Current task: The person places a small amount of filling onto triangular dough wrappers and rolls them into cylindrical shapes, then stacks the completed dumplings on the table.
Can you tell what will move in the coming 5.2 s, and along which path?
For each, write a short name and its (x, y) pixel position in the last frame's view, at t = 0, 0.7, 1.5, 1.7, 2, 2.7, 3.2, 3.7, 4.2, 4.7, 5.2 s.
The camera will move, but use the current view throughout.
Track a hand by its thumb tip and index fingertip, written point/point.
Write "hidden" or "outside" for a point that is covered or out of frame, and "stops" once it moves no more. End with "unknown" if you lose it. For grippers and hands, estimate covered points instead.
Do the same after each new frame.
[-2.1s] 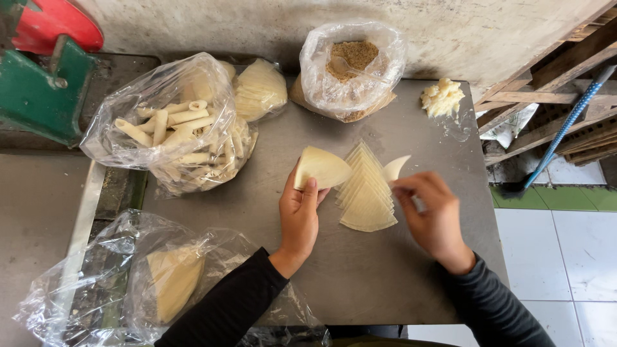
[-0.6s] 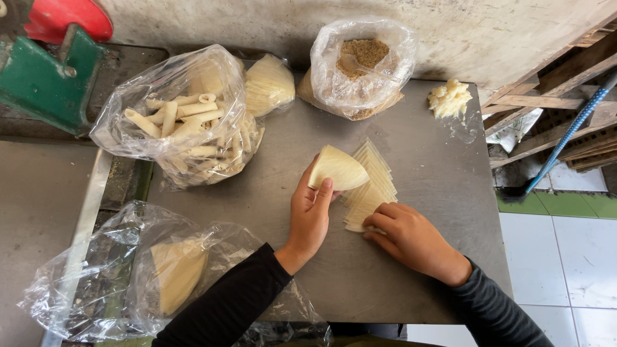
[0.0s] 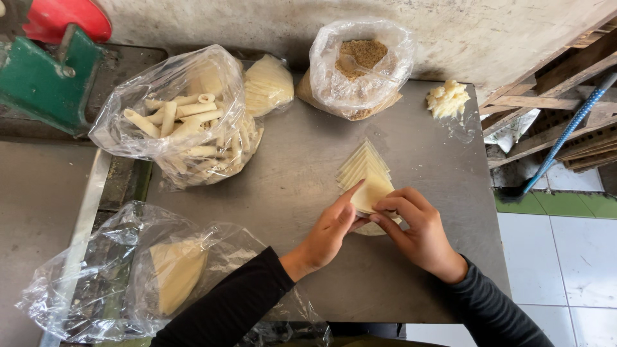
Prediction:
stack of triangular dough wrappers: (370, 196) (331, 170) (332, 172) (335, 172) (345, 176) (365, 199) (326, 177) (329, 178) stops
triangular dough wrapper: hidden (408, 182) (362, 215) (363, 216) (366, 220) (373, 229) (373, 229) hidden hidden hidden hidden
triangular dough wrapper: hidden hidden hidden hidden hidden hidden (387, 185) (367, 219) (395, 196) (368, 216) (364, 220)
left hand: (350, 204)/(367, 182) (328, 181)/(333, 165) (326, 181)/(328, 164) (328, 181)/(331, 164) (340, 191)/(340, 164) (368, 212)/(370, 190) (328, 185)/(328, 175) (329, 186)/(329, 175) stops
right hand: (376, 217)/(379, 205) (418, 178)/(419, 174) (374, 237)/(370, 230) (375, 238)/(372, 230) (372, 239)/(376, 219) (376, 220)/(382, 205) (402, 199)/(399, 191) (381, 236)/(379, 230) (415, 202)/(413, 193) (376, 232)/(379, 227) (373, 240)/(375, 234)

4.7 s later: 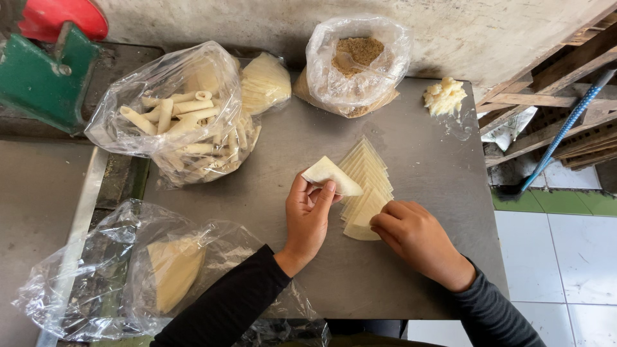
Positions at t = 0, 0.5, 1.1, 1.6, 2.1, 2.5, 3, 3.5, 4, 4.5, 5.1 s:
stack of triangular dough wrappers: (330, 175) (331, 176) (338, 178) (363, 198) (361, 203) (326, 175) (329, 177) (355, 194) (328, 175) (331, 178) (331, 180)
triangular dough wrapper: hidden hidden hidden hidden (375, 208) (414, 171) (363, 225) (370, 230) (370, 230) hidden hidden
triangular dough wrapper: hidden hidden hidden hidden hidden hidden hidden hidden (402, 178) (364, 226) (365, 217)
left hand: (330, 185)/(330, 174) (331, 185)/(331, 175) (338, 188)/(340, 176) (367, 211)/(368, 191) (372, 217)/(369, 207) (327, 181)/(328, 174) (328, 182)/(328, 173) (363, 207)/(364, 191) (328, 183)/(335, 176) stops
right hand: (374, 230)/(378, 226) (371, 239)/(373, 232) (364, 244)/(377, 230) (379, 219)/(379, 207) (380, 221)/(378, 218) (409, 195)/(407, 186) (376, 248)/(369, 242) (373, 235)/(387, 206) (410, 192)/(411, 186) (378, 242)/(375, 238) (380, 232)/(382, 230)

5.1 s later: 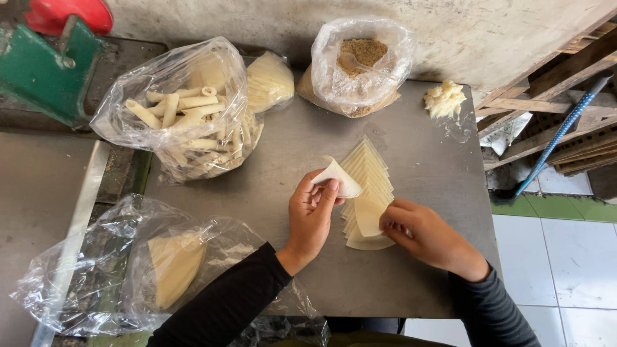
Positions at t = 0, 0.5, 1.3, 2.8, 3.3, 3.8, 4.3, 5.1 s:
triangular dough wrapper: (369, 216) (369, 225) (369, 232) hidden hidden hidden hidden hidden
left hand: (334, 185)/(339, 175) (336, 187)/(340, 176) (340, 187)/(344, 178) (376, 242)/(369, 225) (376, 244)/(369, 231) (375, 243)/(371, 230) (374, 243)/(370, 230) (359, 211)/(371, 185)
right hand: (384, 231)/(386, 229) (386, 244)/(386, 241) (382, 256)/(380, 244) (395, 233)/(407, 227) (396, 232)/(408, 227) (396, 232)/(408, 227) (393, 232)/(408, 228) (487, 127)/(473, 101)

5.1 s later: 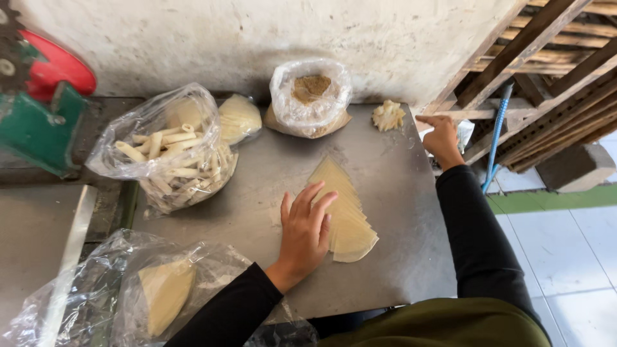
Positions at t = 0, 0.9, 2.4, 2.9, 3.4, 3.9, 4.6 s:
left hand: (328, 219)/(333, 194) (346, 227)/(315, 188) (351, 233)/(321, 184) stops
right hand: (431, 138)/(416, 118) (418, 141)/(400, 121) (381, 224)/(344, 212) (431, 158)/(411, 133) (419, 148)/(396, 133) (415, 151)/(392, 135) (353, 191)/(335, 190)

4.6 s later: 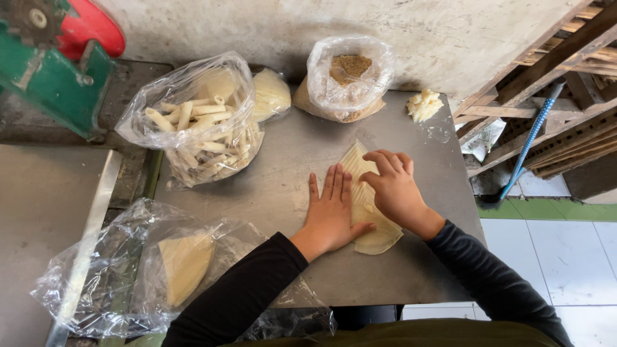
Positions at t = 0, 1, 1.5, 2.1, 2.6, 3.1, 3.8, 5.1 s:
right hand: (382, 184)/(363, 181) (413, 217)/(369, 210) (395, 218)/(365, 216) (387, 170)/(357, 165) (411, 158)/(367, 146) (397, 164)/(363, 159) (387, 146)/(357, 140) (403, 233)/(370, 219)

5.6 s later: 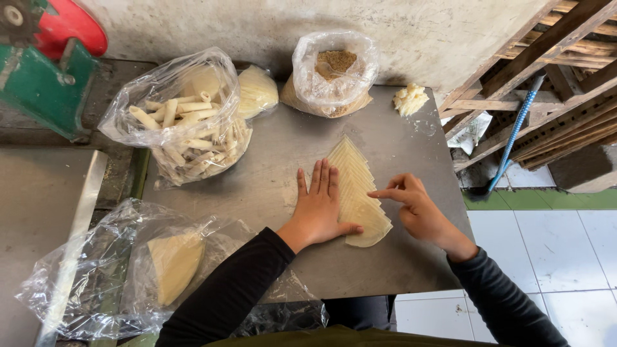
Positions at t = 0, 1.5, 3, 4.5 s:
left hand: (362, 232)/(329, 167) (354, 230)/(339, 166) (340, 234)/(349, 175) (278, 159)/(275, 137)
right hand: (410, 210)/(371, 199) (394, 249)/(386, 233) (366, 250)/(363, 239) (325, 156)/(325, 149)

